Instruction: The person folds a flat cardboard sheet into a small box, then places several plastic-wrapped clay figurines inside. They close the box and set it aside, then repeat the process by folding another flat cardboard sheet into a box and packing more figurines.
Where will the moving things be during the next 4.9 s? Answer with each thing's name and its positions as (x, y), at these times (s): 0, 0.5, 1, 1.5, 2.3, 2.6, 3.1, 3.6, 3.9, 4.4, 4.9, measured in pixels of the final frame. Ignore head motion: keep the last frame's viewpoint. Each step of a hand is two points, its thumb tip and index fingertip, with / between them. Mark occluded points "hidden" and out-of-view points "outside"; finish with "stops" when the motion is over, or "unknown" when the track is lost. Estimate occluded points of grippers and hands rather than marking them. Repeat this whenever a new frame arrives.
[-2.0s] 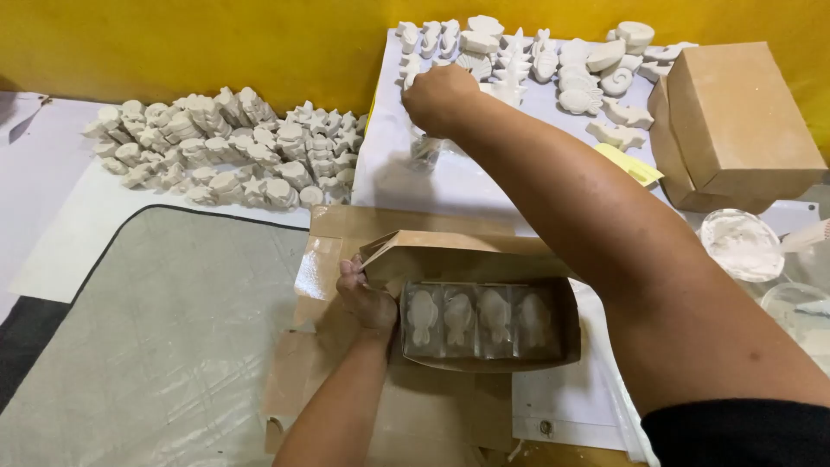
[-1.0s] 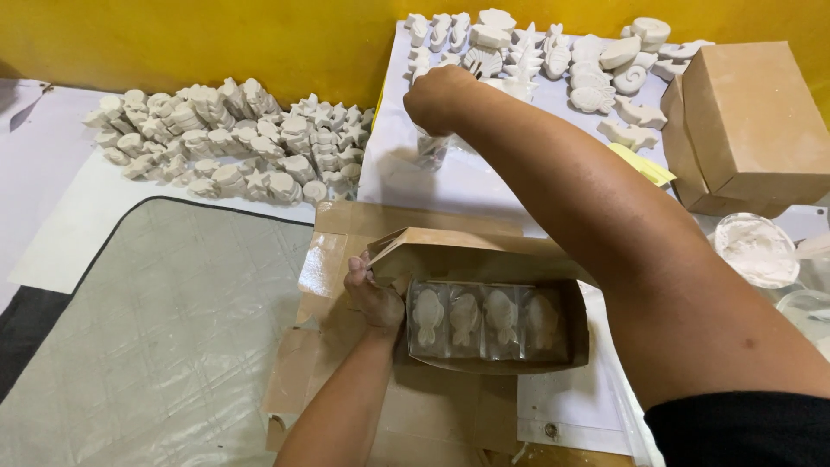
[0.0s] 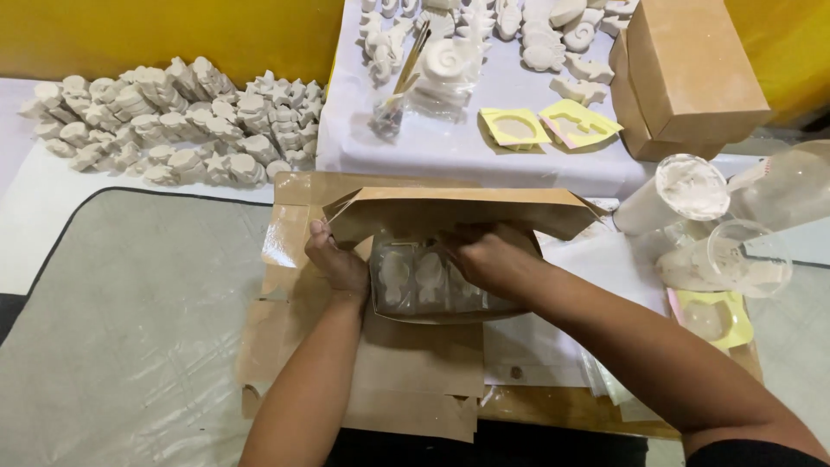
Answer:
brown cardboard box with hinged lid: (454, 257) (451, 256) (462, 257) (466, 247) (478, 256) (482, 255) (481, 254) (484, 251) (485, 250) (475, 248) (474, 250)
left hand: (316, 225)/(335, 226) (324, 222)/(321, 220) (320, 206)/(345, 207) (532, 260)/(527, 257) (573, 243)/(555, 284) (577, 245)/(557, 278) (580, 245)/(565, 259) (575, 232)/(557, 254) (590, 237)/(586, 243) (571, 239)/(558, 228) (557, 235)/(556, 229)
right hand: (441, 246)/(446, 248) (526, 276)/(513, 266) (576, 233)/(597, 205) (594, 201)/(585, 205) (589, 229)/(587, 220) (593, 217)/(591, 210) (586, 233)/(585, 229) (577, 240)/(584, 230) (582, 242)/(590, 231) stops

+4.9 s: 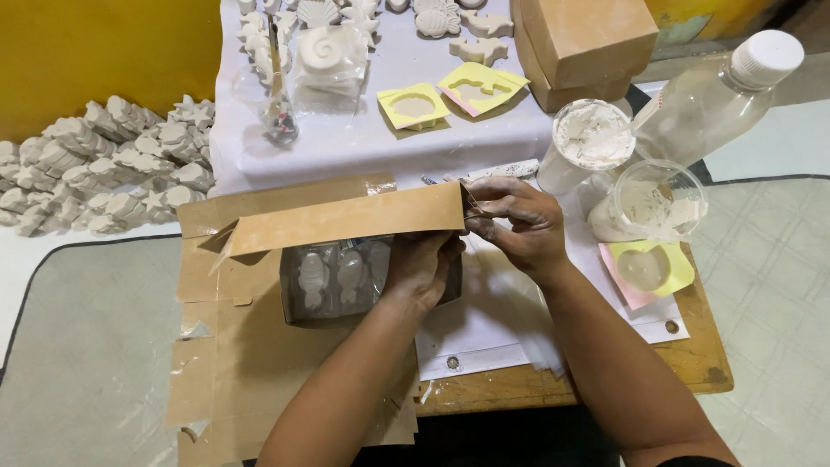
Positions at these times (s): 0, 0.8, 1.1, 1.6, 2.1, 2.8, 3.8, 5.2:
left hand: (456, 217)/(456, 211) (452, 218)/(448, 215) (455, 221)/(450, 217) (454, 221)/(453, 206) (456, 244)/(461, 232) (453, 237)/(462, 235) (451, 242)/(449, 239) (454, 253)/(463, 233)
right hand: (466, 222)/(472, 212) (467, 221)/(467, 214) (463, 222)/(464, 214) (455, 225)/(463, 215) (459, 221)/(465, 216) (467, 224)/(472, 223) (464, 231)/(466, 229) (461, 227)/(470, 208)

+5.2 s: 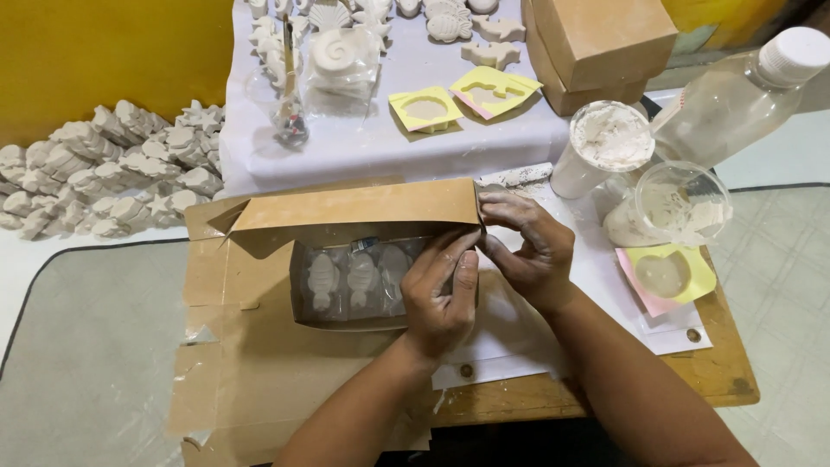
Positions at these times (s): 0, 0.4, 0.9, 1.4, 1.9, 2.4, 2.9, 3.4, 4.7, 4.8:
brown cardboard box with hinged lid: (376, 256) (376, 253) (346, 267) (326, 267) (341, 264) (353, 262) (352, 265) (346, 261) stops
left hand: (469, 254)/(479, 234) (385, 320)/(379, 304) (222, 261)/(202, 235) (232, 267)/(233, 237) (254, 272)/(246, 252) (231, 267)/(240, 251) (219, 264)/(235, 251) (213, 265)/(233, 259) (250, 264)/(237, 266) (249, 265)/(235, 267)
right hand: (475, 229)/(485, 209) (490, 192)/(502, 187) (322, 273)/(333, 274) (234, 257)/(216, 250) (270, 275)/(281, 274) (295, 256)/(310, 252) (288, 266)/(296, 265) (290, 260)/(303, 262) (276, 273)/(280, 281) (271, 274)/(276, 282)

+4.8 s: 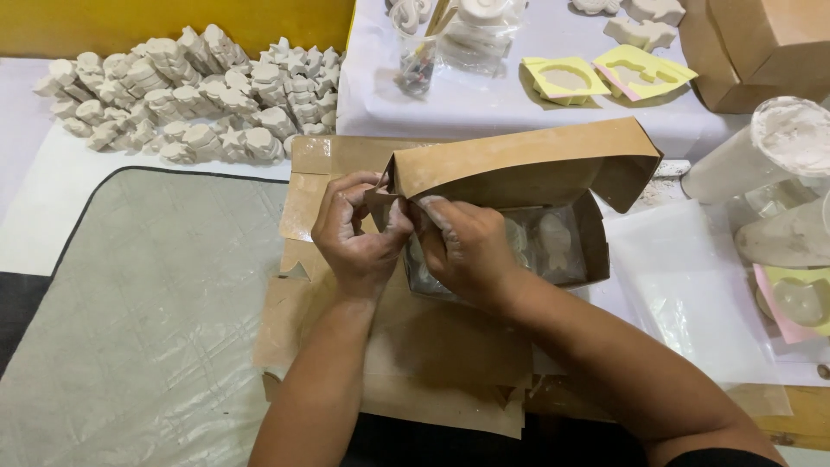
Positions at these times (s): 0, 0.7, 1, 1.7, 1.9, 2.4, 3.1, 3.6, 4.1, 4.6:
left hand: (401, 197)/(384, 196) (396, 198)/(381, 197) (394, 199)/(380, 197) (391, 196)/(381, 192) (392, 198)/(384, 193) (395, 193)/(391, 190) (391, 191)/(388, 190) (393, 194)/(394, 192) (403, 205)/(390, 182) (399, 209)/(390, 176)
right hand: (418, 211)/(421, 221) (417, 210)/(425, 219) (417, 214)/(429, 222) (410, 207)/(401, 204) (405, 208)/(403, 190) (409, 205)/(411, 194) (407, 210)/(410, 200) (401, 211)/(412, 204) (425, 210)/(422, 214) (419, 205)/(421, 200)

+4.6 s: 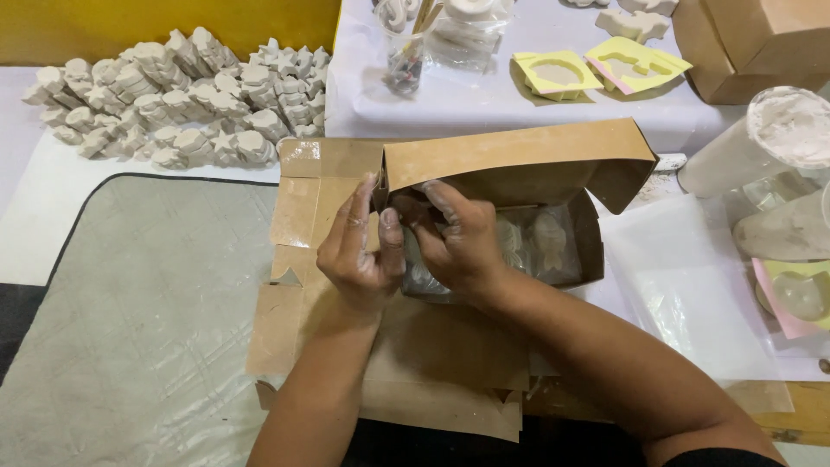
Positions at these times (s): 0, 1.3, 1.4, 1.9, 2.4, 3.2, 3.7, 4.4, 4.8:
brown cardboard box with hinged lid: (502, 209) (503, 211) (504, 212) (502, 213) (499, 219) (482, 210) (480, 208) (482, 217) (489, 234)
left hand: (384, 213)/(375, 179) (390, 199)/(381, 158) (390, 201)/(384, 163) (396, 196)/(400, 166) (382, 186)/(385, 167) (376, 199)/(380, 167) (322, 188)/(362, 156) (332, 184)/(357, 172) (375, 181)/(396, 208)
right hand: (408, 207)/(410, 202) (425, 212)/(413, 212) (432, 212)/(426, 214) (458, 197)/(458, 205) (470, 314)/(474, 286) (503, 282)/(492, 281) (626, 181)/(633, 163) (594, 201)/(599, 135) (601, 244)/(581, 189)

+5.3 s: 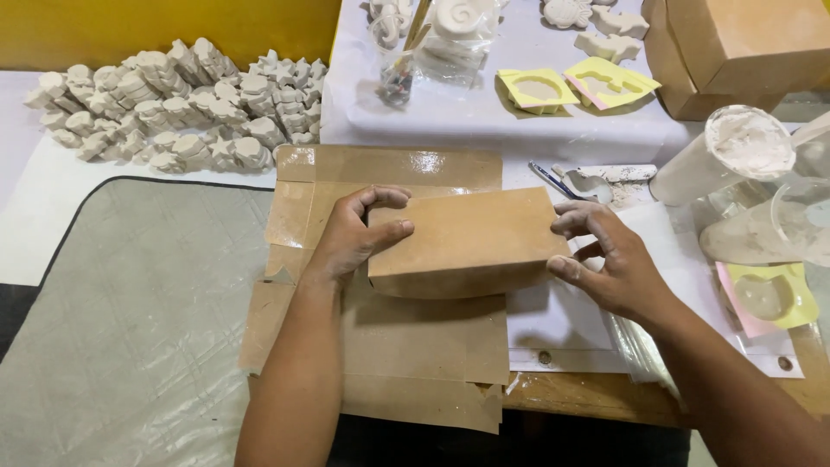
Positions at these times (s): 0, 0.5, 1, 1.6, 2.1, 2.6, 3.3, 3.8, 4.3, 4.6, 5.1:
brown cardboard box with hinged lid: (467, 241) (466, 241) (465, 240) (468, 236) (487, 197) (477, 203) outside outside outside outside outside
left hand: (418, 231)/(408, 201) (419, 235)/(411, 199) (418, 239)/(392, 185) (395, 199)/(391, 182) (394, 198)/(415, 175) (384, 196)/(397, 173) (402, 191)/(401, 164) (400, 194)/(401, 164) (398, 191)/(399, 165) (401, 196)/(393, 183) (412, 212)/(394, 193)
right hand: (546, 264)/(557, 227) (516, 271)/(556, 231) (499, 274)/(537, 213) (502, 232)/(543, 195) (550, 193)/(569, 185) (555, 221)/(563, 189) outside outside outside outside (477, 187)/(509, 164)

